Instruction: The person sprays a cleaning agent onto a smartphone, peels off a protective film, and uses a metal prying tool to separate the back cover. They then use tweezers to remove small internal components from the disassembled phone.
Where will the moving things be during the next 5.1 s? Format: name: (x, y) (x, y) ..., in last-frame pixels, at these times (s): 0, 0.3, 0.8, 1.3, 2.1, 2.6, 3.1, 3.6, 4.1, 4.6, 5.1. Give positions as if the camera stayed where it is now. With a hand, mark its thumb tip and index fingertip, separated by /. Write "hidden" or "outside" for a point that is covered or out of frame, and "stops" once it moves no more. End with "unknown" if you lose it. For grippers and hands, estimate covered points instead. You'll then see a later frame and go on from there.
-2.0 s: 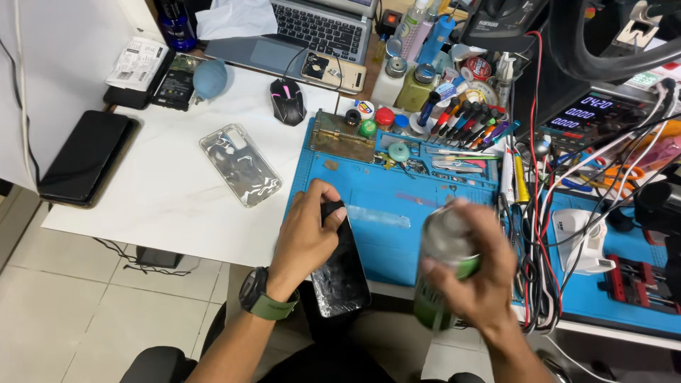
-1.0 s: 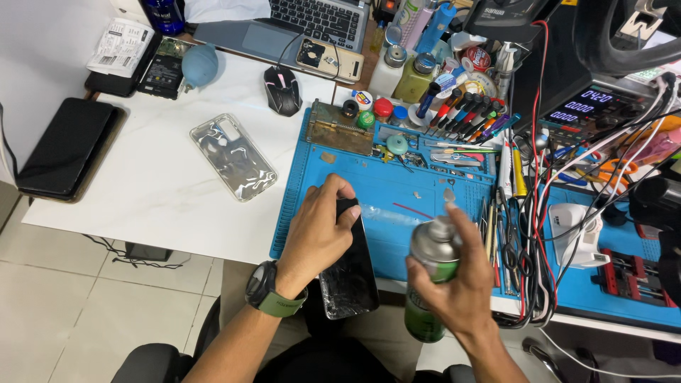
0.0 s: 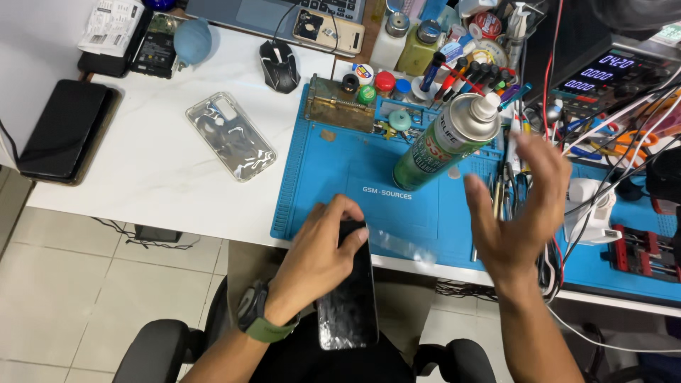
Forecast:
green aerosol spray can: (444, 144) (444, 144) (444, 144) (444, 144) (444, 144) (444, 144) (444, 144) (444, 144) (444, 144) (462, 220) (417, 289)
black smartphone with cracked screen: (347, 287) (337, 335) (338, 339) (335, 336) (330, 330) (329, 326) (327, 327) (324, 332) (312, 299) (309, 234) (336, 241)
clear plastic film strip: (404, 248) (372, 290) (373, 293) (372, 297) (381, 331) (380, 333) (377, 339) (373, 344) (357, 286) (346, 205) (379, 220)
left hand: (362, 233)/(357, 223) (352, 282)/(349, 273) (355, 289)/(356, 277) (353, 288)/(355, 278) (347, 283)/(346, 273) (343, 315)/(345, 273) (340, 317)/(339, 275) (336, 320)/(336, 277) (317, 280)/(290, 240) (310, 214)/(261, 190) (343, 222)/(303, 189)
right hand: (475, 175)/(518, 141) (380, 294)/(372, 296) (376, 295)/(374, 308) (373, 296)/(378, 308) (365, 304)/(367, 322) (364, 307)/(364, 321) (360, 316)/(361, 332) (358, 324)/(357, 339) (470, 178)/(519, 154) (462, 208)/(519, 186) (384, 274)/(413, 233)

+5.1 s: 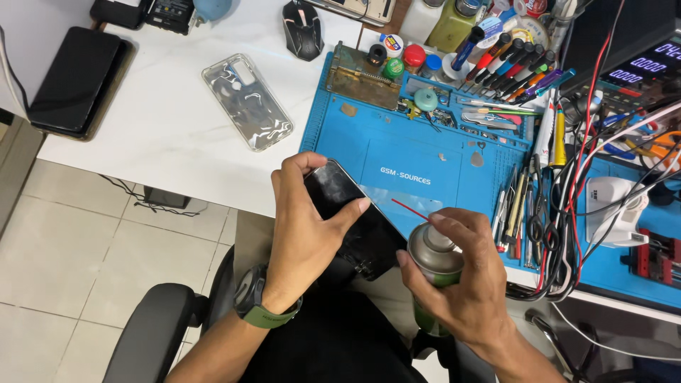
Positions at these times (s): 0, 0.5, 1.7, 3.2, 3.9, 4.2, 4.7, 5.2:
green aerosol spray can: (434, 277) (493, 248) (479, 139) stops
black smartphone with cracked screen: (354, 220) (354, 234) (346, 316) (360, 330) (352, 332) (348, 329) (349, 318) (349, 314)
clear plastic film strip: (402, 202) (400, 218) (398, 329) (380, 244) (380, 261) (377, 261) (400, 297) (403, 301)
left hand: (364, 202)/(324, 163) (361, 212)/(327, 176) (366, 291)/(363, 259) (387, 316)/(383, 272) (378, 314)/(372, 273) (369, 310)/(365, 270) (369, 296)/(358, 264) (368, 296)/(357, 262)
right hand: (402, 258)/(439, 218) (478, 219)/(578, 174) (405, 287)/(401, 283) (409, 254)/(408, 273) (402, 256)/(400, 273) (389, 258)/(403, 271) (387, 280)/(395, 310) (385, 279)/(393, 309)

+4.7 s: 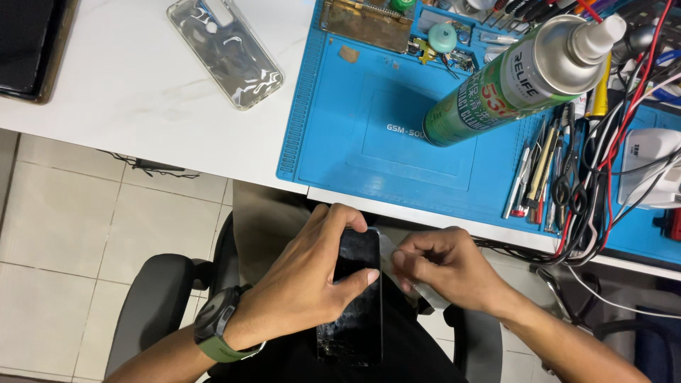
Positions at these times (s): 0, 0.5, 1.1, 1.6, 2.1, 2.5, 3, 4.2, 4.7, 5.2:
black smartphone with cracked screen: (351, 297) (350, 293) (353, 284) (351, 285) (354, 285) (350, 285) (350, 288) (356, 242) (339, 215) (283, 224)
clear plastic film strip: (408, 274) (411, 279) (380, 251) (380, 263) (399, 304) (379, 284) (380, 281) (291, 75) (291, 75) (239, 8)
left hand: (373, 274)/(361, 238) (371, 273)/(359, 236) (365, 278)/(350, 228) (363, 278)/(348, 230) (366, 283)/(350, 228) (362, 285)/(347, 229) (364, 287)/(346, 231) (369, 244)/(307, 188) (348, 210)/(292, 162) (295, 217)/(223, 177)
right hand: (393, 255)/(402, 286) (390, 254)/(399, 285) (383, 260)/(382, 269) (382, 272)/(382, 285) (381, 271)/(380, 274) (382, 288)/(380, 294) (382, 284)/(380, 293) (399, 319)/(398, 242) (372, 251)/(379, 215) outside/(268, 13)

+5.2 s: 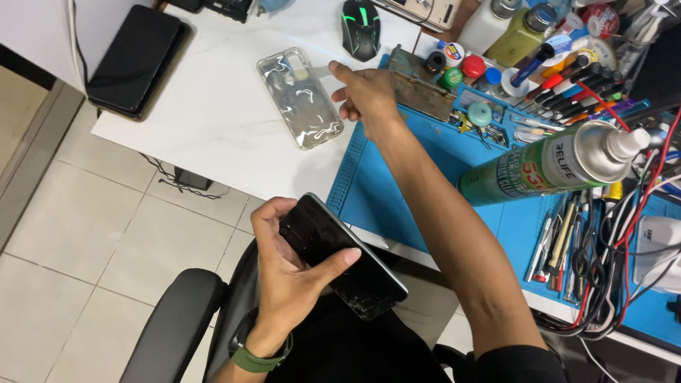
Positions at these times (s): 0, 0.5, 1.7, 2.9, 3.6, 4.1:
black smartphone with cracked screen: (343, 256) (362, 270) (420, 213) (424, 215) (406, 207) (406, 207)
clear plastic film strip: (322, 71) (390, 87) (466, 210) stops
small thin metal prying blade: hidden hidden hidden (487, 227) (410, 179) (409, 180)
left hand: (355, 252)/(296, 208) (374, 270)/(330, 205) (429, 200)/(378, 168) (422, 206)/(380, 174) (415, 204)/(378, 173) (416, 202)/(379, 173)
right hand: (331, 64)/(340, 77) (428, 94)/(420, 103) (538, 173)/(540, 175) (482, 240)/(493, 234) (416, 183)/(427, 171) (414, 185)/(424, 180)

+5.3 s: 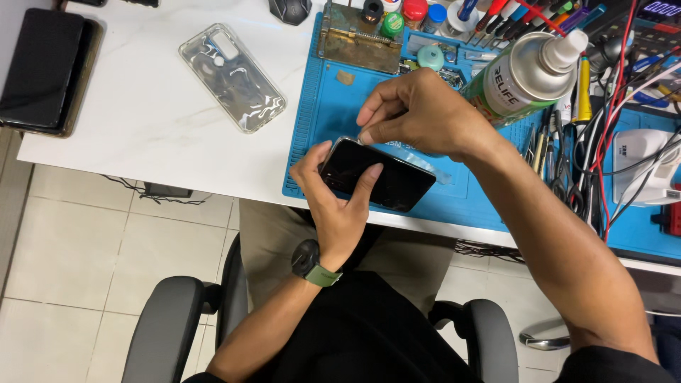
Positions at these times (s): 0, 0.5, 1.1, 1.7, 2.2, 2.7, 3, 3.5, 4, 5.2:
black smartphone with cracked screen: (378, 176) (385, 180) (381, 179) (377, 178) (375, 179) (368, 183) (365, 182) (360, 182) stops
clear plastic film strip: (424, 165) (424, 165) (424, 165) (424, 165) (413, 154) (416, 167) (389, 162) (354, 161) stops
left hand: (376, 170)/(328, 144) (378, 177)/(357, 142) (371, 176)/(349, 154) (363, 174)/(342, 160) (361, 175)/(343, 163) stops
right hand: (359, 139)/(360, 128) (368, 142)/(355, 135) (489, 119)/(494, 114) (510, 104)/(508, 105) (430, 164)/(428, 158) (433, 178)/(426, 170) (420, 162)/(392, 153) (370, 155)/(364, 152) (369, 154)/(366, 159) (374, 166)/(379, 172)

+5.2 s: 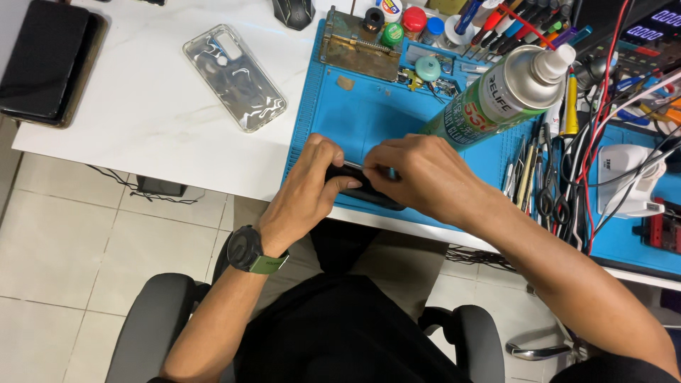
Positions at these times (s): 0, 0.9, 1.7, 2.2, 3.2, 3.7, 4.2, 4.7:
clear plastic film strip: (356, 166) (383, 174) (402, 177) (415, 181) (403, 206) (406, 209) (478, 205) (478, 205)
left hand: (355, 178)/(341, 167) (354, 180)/(349, 170) (384, 191)/(373, 176) (383, 192)/(371, 175) (387, 202)/(386, 187) (385, 205)/(377, 196) (381, 197)/(376, 196) (380, 170)/(376, 156)
right hand: (372, 169)/(377, 176) (391, 177)/(386, 175) (409, 182)/(402, 176) (419, 183)/(411, 179) (413, 212)/(414, 212) (419, 215)/(419, 212) (408, 207)/(413, 186) (380, 214)/(393, 159)

